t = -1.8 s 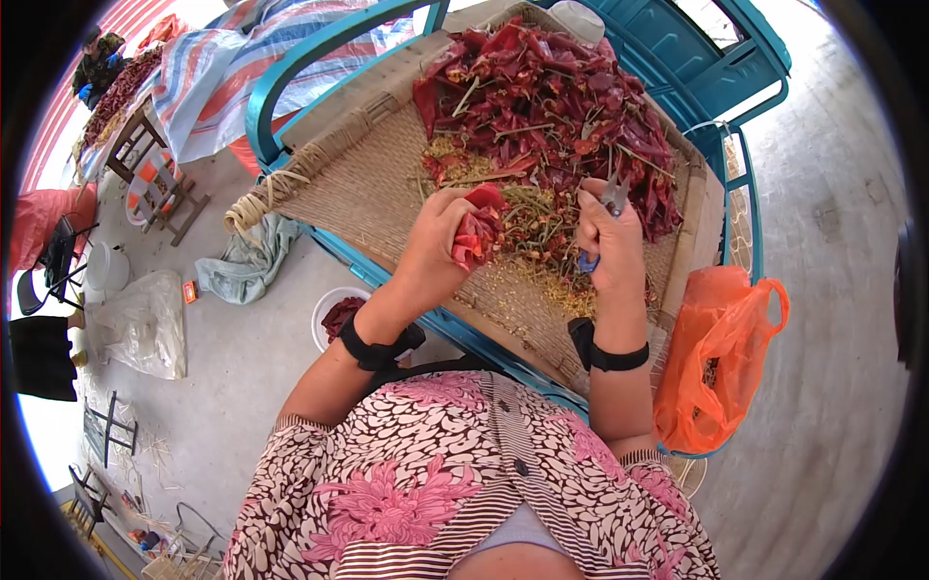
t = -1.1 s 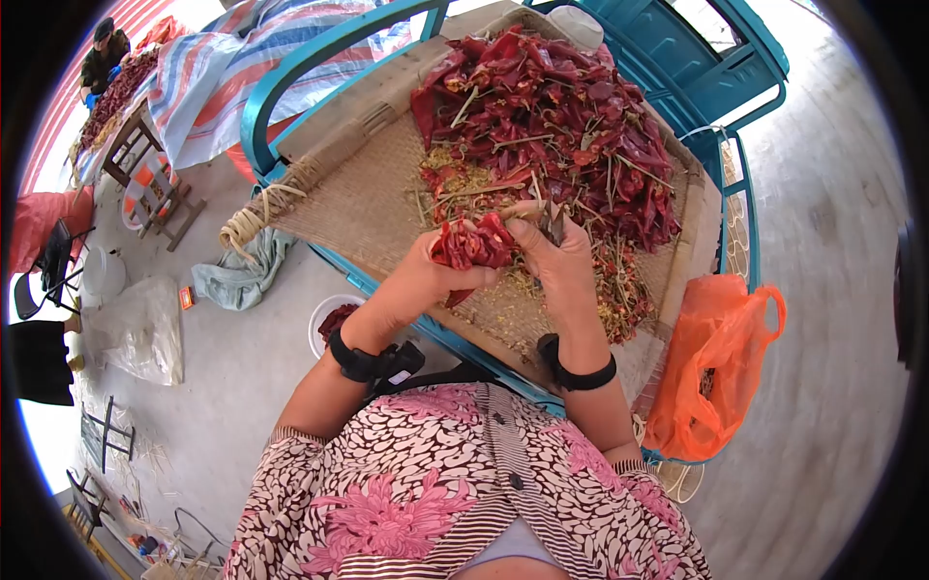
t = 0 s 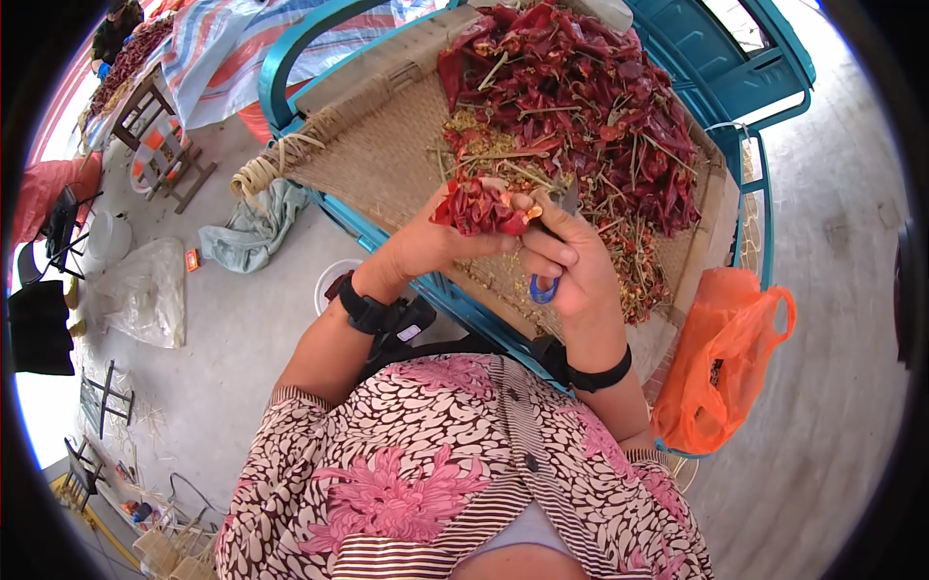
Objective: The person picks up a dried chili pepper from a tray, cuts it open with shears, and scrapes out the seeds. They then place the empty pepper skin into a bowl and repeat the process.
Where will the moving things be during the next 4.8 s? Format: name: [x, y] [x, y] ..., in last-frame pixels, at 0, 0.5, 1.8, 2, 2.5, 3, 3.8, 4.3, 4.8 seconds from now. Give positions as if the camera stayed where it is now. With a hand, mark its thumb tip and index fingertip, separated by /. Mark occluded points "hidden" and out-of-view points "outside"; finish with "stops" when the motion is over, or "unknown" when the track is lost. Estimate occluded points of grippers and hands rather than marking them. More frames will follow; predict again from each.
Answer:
small blue-handled shears: [557, 239] [608, 226] [634, 208] [638, 205] [611, 230] [550, 234] [610, 216] [642, 157] [631, 126]
bunch of dried red chili skins: [480, 209] [328, 262] hidden hidden hidden hidden hidden hidden hidden
bunch of dried red chili peppers: hidden hidden hidden hidden [557, 210] [527, 206] [584, 291] [497, 210] [507, 220]
left hand: [515, 244]/[517, 205] [347, 295]/[345, 256] [504, 288]/[520, 279] [532, 242]/[549, 208] [556, 219]/[560, 210] [529, 210]/[533, 218] [567, 290]/[571, 283] [525, 220]/[516, 213] [527, 231]/[517, 227]
right hand: [550, 193]/[538, 198] [580, 220]/[593, 222] [611, 155]/[620, 155] [624, 184]/[626, 182] [579, 216]/[574, 199] [539, 208]/[548, 203] [627, 163]/[619, 170] [628, 153]/[637, 155] [634, 133]/[640, 119]

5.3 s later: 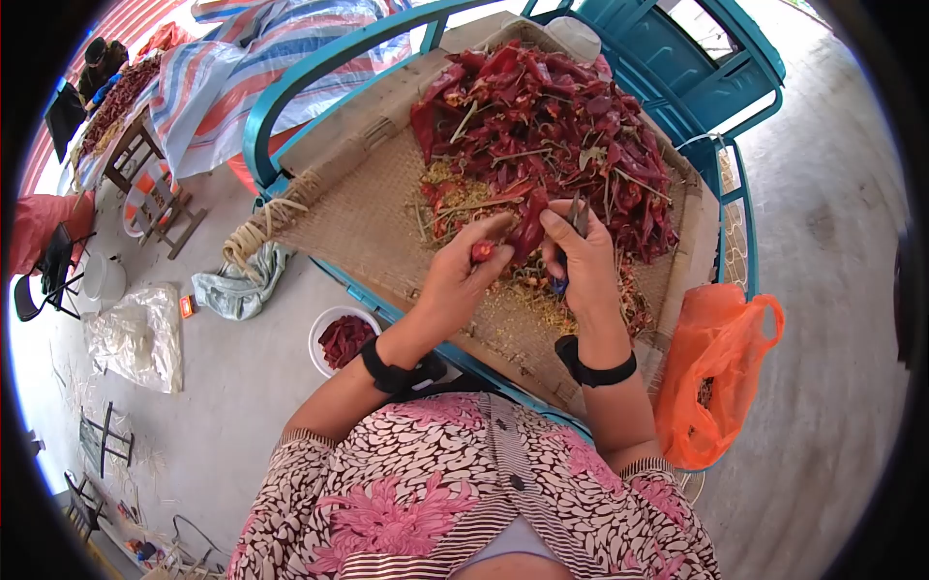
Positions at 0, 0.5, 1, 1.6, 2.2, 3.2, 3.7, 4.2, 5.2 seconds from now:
small blue-handled shears: [572, 236] [546, 271] [551, 278] [552, 267] [541, 271] [663, 193] [673, 209] [556, 270] [518, 279]
bunch of dried red chili peppers: [482, 252] [455, 258] [474, 255] [485, 261] [486, 270] [460, 266] [460, 267] [478, 236] [458, 294]
dried red chili pepper: [528, 225] [518, 250] hidden hidden [510, 265] hidden hidden hidden hidden
left hand: [510, 249]/[509, 217] [486, 261]/[496, 224] [480, 256]/[489, 231] [495, 264]/[497, 249] [513, 278]/[521, 275] [493, 269]/[490, 271] [489, 268]/[494, 267] [507, 237]/[512, 240] [493, 294]/[490, 293]
right hand: [548, 210]/[548, 210] [533, 224]/[530, 220] [516, 261]/[515, 244] [517, 249]/[515, 241] [534, 234]/[527, 246] [659, 194]/[665, 183] [658, 201]/[663, 192] [534, 256]/[535, 246] [524, 213]/[512, 229]

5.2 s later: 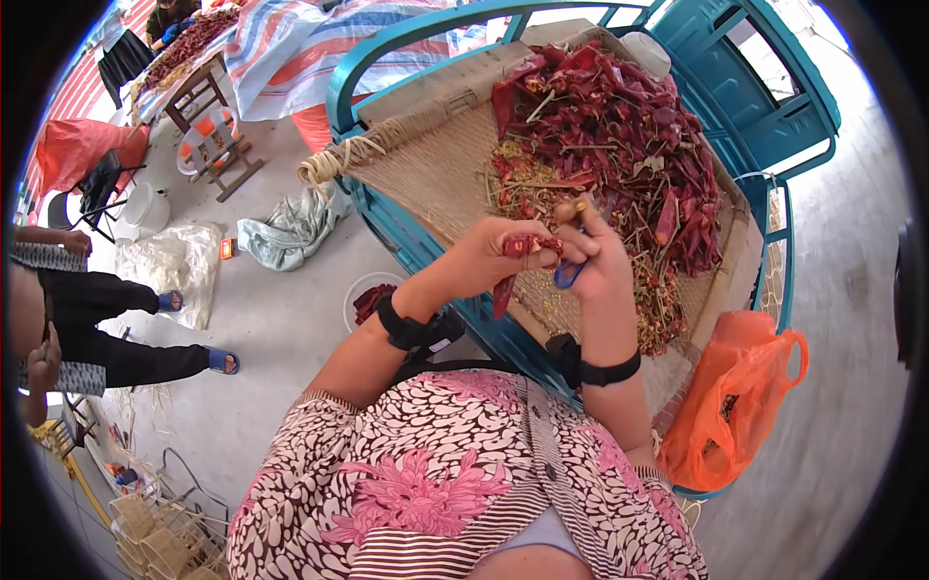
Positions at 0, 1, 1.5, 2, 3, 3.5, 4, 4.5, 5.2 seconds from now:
small blue-handled shears: [576, 249] [547, 162] [530, 121] [614, 194] [585, 225] [622, 227] [619, 147] [617, 145] [616, 225]
bunch of dried red chili peppers: [523, 246] [497, 210] [491, 204] [530, 217] [539, 219] [539, 230] [506, 202] [509, 203] [555, 225]
left hand: [556, 251]/[552, 252] [527, 212]/[520, 213] [519, 201]/[503, 190] [557, 222]/[555, 205] [562, 224]/[563, 232] [562, 243]/[567, 222] [534, 204]/[539, 197] [539, 209]/[538, 196] [577, 242]/[572, 205]
right hand: [591, 189]/[578, 201] [497, 79]/[516, 62] [511, 109]/[514, 106] [587, 180]/[582, 176] [574, 198]/[573, 198] [613, 192]/[610, 202] [604, 141]/[615, 138] [607, 143]/[617, 143] [593, 209]/[590, 210]

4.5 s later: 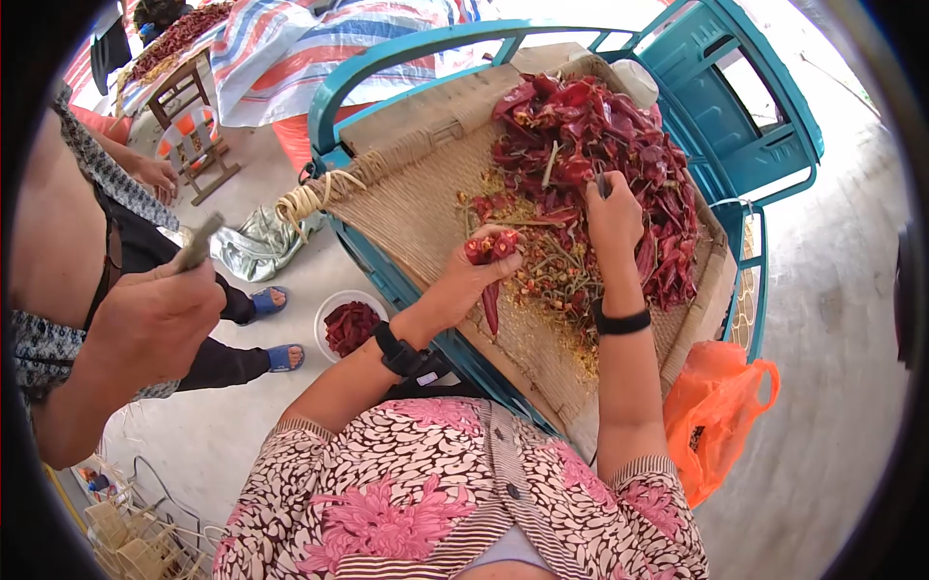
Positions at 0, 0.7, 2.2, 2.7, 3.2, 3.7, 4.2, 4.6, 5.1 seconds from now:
small blue-handled shears: [602, 187] [598, 279] [583, 327] [665, 268] [670, 270] [599, 312] [602, 271] [585, 262] [574, 274]
bunch of dried red chili peppers: [491, 248] [536, 275] [509, 294] [507, 260] [512, 273] [538, 272] [527, 264] [518, 251] [512, 251]
dried red chili pepper: hidden [648, 259] [648, 259] [648, 259] [655, 246] [586, 254] hidden hidden hidden
left hand: [520, 257]/[521, 241] [557, 293]/[554, 255] [530, 325]/[533, 304] [535, 272]/[526, 275] [541, 288]/[531, 282] [558, 284]/[564, 264] [541, 284]/[538, 261] [546, 273]/[540, 254] [538, 274]/[533, 265]
right hand: [592, 185]/[603, 185] [575, 262]/[573, 261] [604, 271]/[594, 277] [654, 265]/[662, 270] [659, 259]/[656, 263] [606, 266]/[598, 275] [567, 259]/[570, 245] [552, 257]/[549, 247] [542, 261]/[551, 250]

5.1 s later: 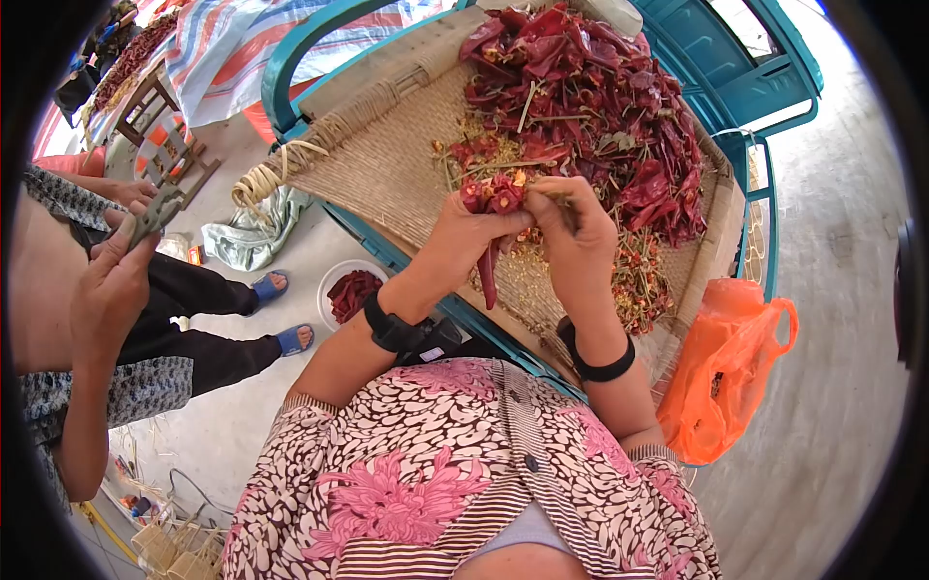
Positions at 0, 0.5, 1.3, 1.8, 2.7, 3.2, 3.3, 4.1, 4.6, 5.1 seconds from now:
small blue-handled shears: [566, 215] [594, 211] [615, 222] [534, 245] [547, 251] stops
gray metal pliers: [154, 217] [154, 217] [154, 217] [154, 217] [454, 322] [569, 267] [577, 263] [640, 253] [642, 257] [588, 277]
bunch of dried red chili peppers: [493, 197] [462, 214] [344, 305] [344, 305] hidden hidden hidden hidden hidden hidden
dried red chili pepper: hidden hidden hidden hidden hidden hidden hidden hidden [563, 122] [558, 211]
left hand: [526, 219]/[520, 210] [505, 242]/[503, 228] [344, 300]/[328, 271] [320, 286]/[319, 246] [459, 292]/[464, 250] [508, 224]/[554, 193] [519, 221]/[567, 194] [534, 51]/[517, 42] [560, 143]/[544, 132] [536, 227]/[543, 199]
right hand: [529, 204]/[537, 190] [577, 217]/[596, 196] [588, 205]/[593, 204] [519, 261]/[528, 228] [565, 274]/[500, 322] [576, 262]/[554, 270] [580, 260]/[561, 268] [617, 257]/[615, 269] [622, 263]/[600, 246] [593, 287]/[554, 283]

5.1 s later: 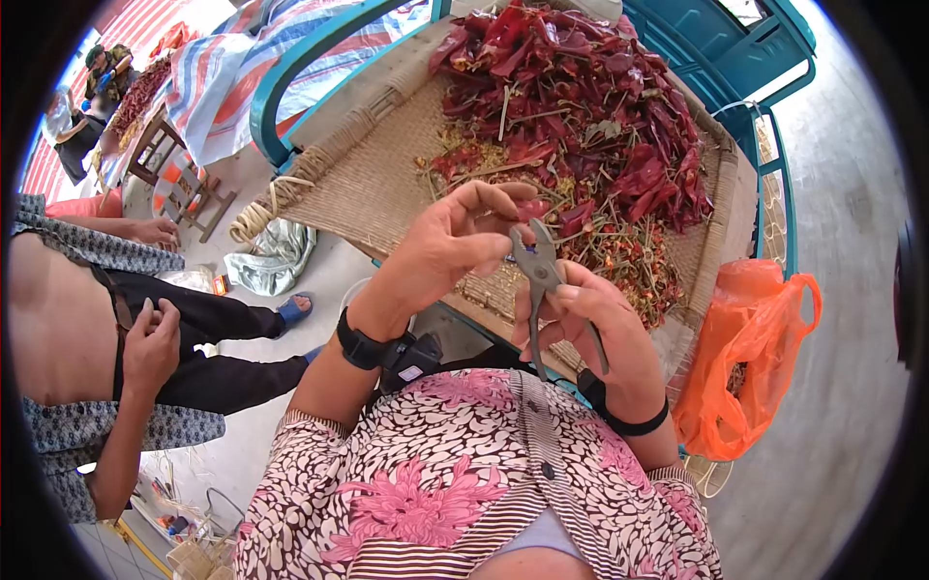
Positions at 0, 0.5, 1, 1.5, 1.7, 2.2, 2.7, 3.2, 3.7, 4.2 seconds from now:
gray metal pliers: [543, 278] [527, 281] [513, 284] [516, 283] [519, 280] [393, 257] [214, 304] [127, 269] stops
dried red chili pepper: [525, 213] [491, 225] [472, 233] [481, 243] [479, 245] [456, 213] [466, 213] [454, 208] [459, 218] [463, 218]
left hand: [505, 233]/[511, 204] [477, 230]/[486, 209] [464, 239]/[458, 219] [473, 253]/[466, 239] [470, 254]/[463, 240] [476, 212]/[464, 190] [476, 217]/[473, 205] [466, 213]/[467, 198] [467, 224]/[465, 219] [459, 221]/[468, 212]
right hand: [566, 286]/[529, 285] [550, 289]/[511, 294] [548, 284]/[500, 285] [561, 276]/[523, 290] [562, 277]/[532, 294] [409, 291]/[420, 273] [246, 331]/[240, 302] [435, 286]/[443, 272] [530, 263]/[526, 242] [519, 257]/[532, 261]

